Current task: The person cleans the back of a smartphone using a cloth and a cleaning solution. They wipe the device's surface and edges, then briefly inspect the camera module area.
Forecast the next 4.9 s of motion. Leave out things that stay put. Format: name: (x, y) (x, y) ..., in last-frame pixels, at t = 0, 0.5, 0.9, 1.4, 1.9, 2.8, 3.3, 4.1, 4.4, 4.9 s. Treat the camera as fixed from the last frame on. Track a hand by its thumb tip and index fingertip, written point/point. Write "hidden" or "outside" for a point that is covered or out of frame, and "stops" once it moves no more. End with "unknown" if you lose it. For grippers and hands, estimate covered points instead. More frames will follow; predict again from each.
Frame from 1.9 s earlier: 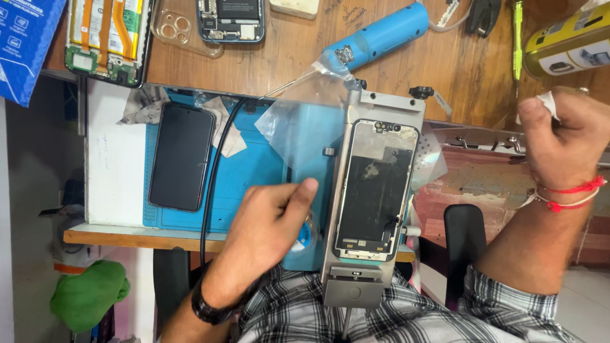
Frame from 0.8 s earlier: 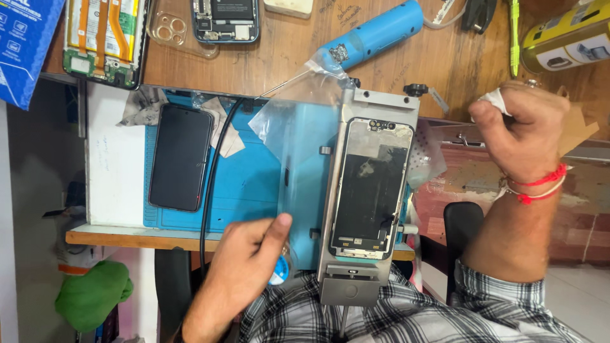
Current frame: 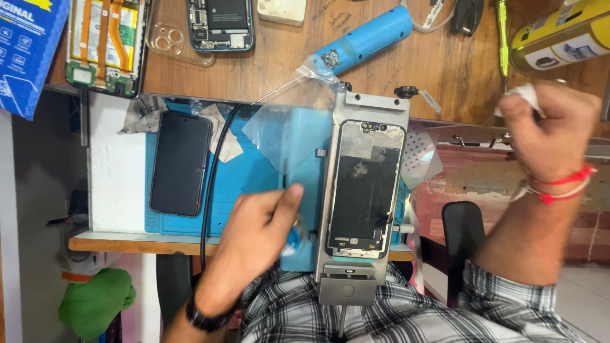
small wire spool with blue label: (292, 241) (286, 267) (297, 251) (303, 222) (296, 244) (298, 239) (292, 242) (291, 234) (293, 243) (294, 233)
white cloth wipe: (522, 96) (497, 97) (520, 96) (548, 103) (521, 103) (521, 103) (524, 108) (542, 114) (534, 110) (542, 120)
left hand: (297, 189)/(288, 224) (295, 213)/(276, 250) (303, 200)/(289, 237) (310, 168)/(293, 205) (302, 192)/(288, 230) (304, 188)/(292, 223) (300, 190)/(287, 224) (302, 183)/(290, 218) (303, 192)/(291, 228) (305, 181)/(294, 216)
right hand: (500, 95)/(505, 108) (479, 101)/(495, 111) (500, 101)/(509, 106) (526, 104)/(532, 117) (504, 107)/(512, 112) (505, 111)/(512, 111) (510, 115)/(514, 112) (523, 120)/(529, 119) (513, 117)/(521, 116) (521, 124)/(526, 122)

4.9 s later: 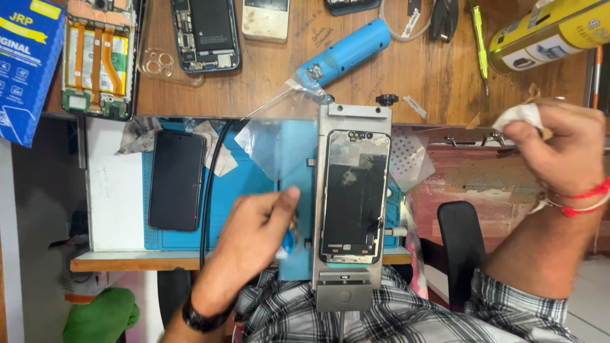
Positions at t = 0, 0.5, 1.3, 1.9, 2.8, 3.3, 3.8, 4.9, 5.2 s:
small wire spool with blue label: (287, 242) (280, 287) (279, 287) (287, 260) (280, 269) (282, 244) (279, 299) (282, 256) (291, 233)
white cloth wipe: (519, 116) (473, 110) (473, 113) (500, 115) (486, 117) (512, 118) (464, 112) (504, 117) (529, 119)
left hand: (294, 190)/(287, 225) (286, 232)/(275, 271) (286, 231)/(280, 267) (292, 207)/(286, 246) (285, 218)/(281, 255) (288, 193)/(284, 228) (283, 246)/(279, 284) (284, 206)/(281, 240) (296, 184)/(291, 221)
right hand: (500, 121)/(506, 119) (460, 124)/(467, 120) (462, 126)/(466, 117) (487, 124)/(487, 120) (473, 130)/(475, 124) (496, 128)/(497, 120) (453, 127)/(454, 117) (493, 129)/(492, 122) (512, 131)/(515, 124)

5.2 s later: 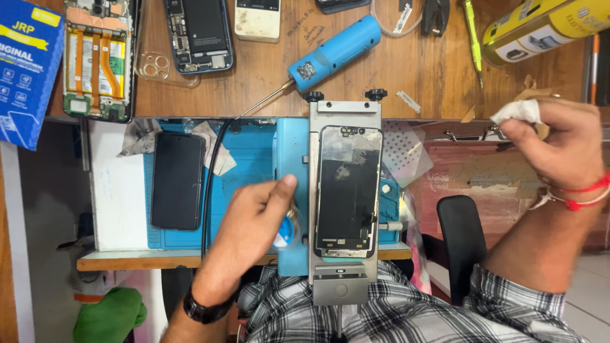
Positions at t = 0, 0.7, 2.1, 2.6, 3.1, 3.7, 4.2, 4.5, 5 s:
small wire spool with blue label: (285, 230) (288, 221) (281, 241) (278, 279) (283, 223) (272, 244) (268, 280) (279, 235) (266, 285)
white cloth wipe: (518, 112) (529, 117) (505, 113) (473, 111) (516, 114) (494, 116) (471, 112) (515, 120) (467, 119)
left hand: (289, 181)/(285, 218) (295, 168)/(283, 206) (282, 191)/(281, 224) (278, 229)/(278, 268) (289, 172)/(279, 210) (274, 196)/(272, 230) (272, 227)/(263, 262) (283, 187)/(280, 221) (269, 229)/(260, 267)
right hand: (501, 124)/(504, 118) (512, 127)/(515, 118) (492, 128)/(490, 113) (464, 130)/(463, 121) (502, 125)/(504, 117) (481, 131)/(482, 120) (463, 130)/(462, 117) (500, 134)/(500, 123) (458, 139)/(459, 124)

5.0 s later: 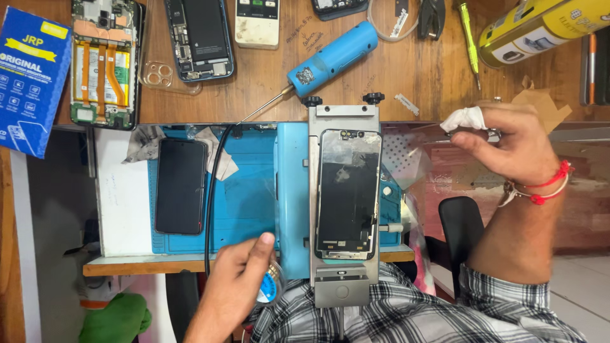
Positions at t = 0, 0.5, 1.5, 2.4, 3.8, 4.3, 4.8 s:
small wire spool with blue label: (268, 287) (286, 234) (277, 281) (281, 300) (212, 262) (240, 246) (275, 248)
white cloth wipe: (464, 119) (514, 129) (468, 121) (458, 118) (435, 76) (483, 97) (518, 106)
left hand: (270, 232)/(262, 270) (289, 184)/(283, 220) (277, 230)/(276, 266) (280, 251)/(282, 283) (206, 225)/(200, 248) (243, 205)/(235, 232) (275, 200)/(263, 230)
right hand: (456, 139)/(456, 124) (503, 144)/(503, 135) (462, 144)/(460, 127) (453, 140)/(451, 123) (420, 89)/(430, 88) (469, 106)/(476, 105) (499, 111)/(505, 111)

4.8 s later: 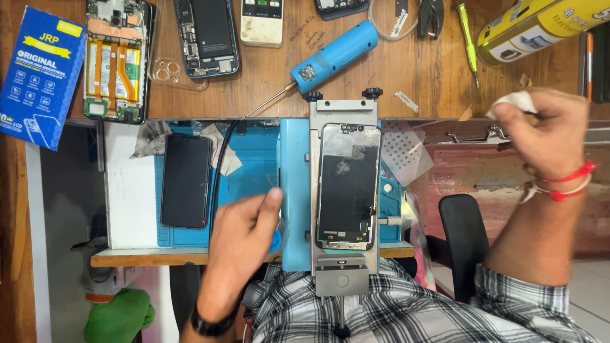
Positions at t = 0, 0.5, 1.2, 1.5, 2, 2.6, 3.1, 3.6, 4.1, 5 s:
small wire spool with blue label: (275, 240) (265, 250) (268, 257) (286, 224) (269, 251) (271, 266) (287, 218) (268, 265) (279, 242) (257, 269)
white cloth wipe: (514, 102) (502, 101) (503, 102) (547, 108) (504, 105) (491, 103) (540, 111) (494, 102) (526, 102) (555, 96)
left hand: (276, 192)/(265, 223) (266, 201)/(258, 235) (268, 208)/(262, 241) (291, 173)/(277, 209) (270, 202)/(262, 237) (271, 216)/(260, 251) (291, 169)/(278, 205) (268, 214)/(261, 249) (282, 192)/(277, 228) (259, 215)/(250, 253)
right hand: (495, 107)/(501, 107) (488, 110)/(495, 109) (487, 110)/(495, 108) (527, 109)/(531, 112) (490, 111)/(499, 114) (479, 109)/(488, 112) (527, 115)/(528, 114) (484, 112)/(487, 110) (512, 109)/(515, 109) (540, 99)/(540, 102)

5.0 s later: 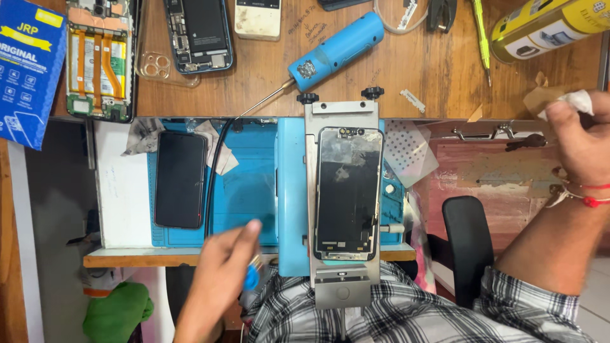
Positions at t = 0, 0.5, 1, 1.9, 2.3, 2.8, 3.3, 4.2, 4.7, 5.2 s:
small wire spool with blue label: (253, 276) (217, 284) (232, 283) outside outside hidden hidden outside hidden hidden
white cloth wipe: (572, 102) (590, 123) (476, 173) (369, 311) outside (434, 261) outside outside (375, 311) outside
left hand: (255, 221)/(246, 259) (204, 239)/(218, 269) (212, 237)/(227, 261) outside outside outside (374, 335)/(346, 330) outside/(363, 333) outside outside
right hand: (555, 104)/(555, 107) (583, 120)/(567, 133) (457, 185)/(456, 179) outside/(356, 314) outside (424, 285)/(420, 268) outside outside outside/(357, 304) outside

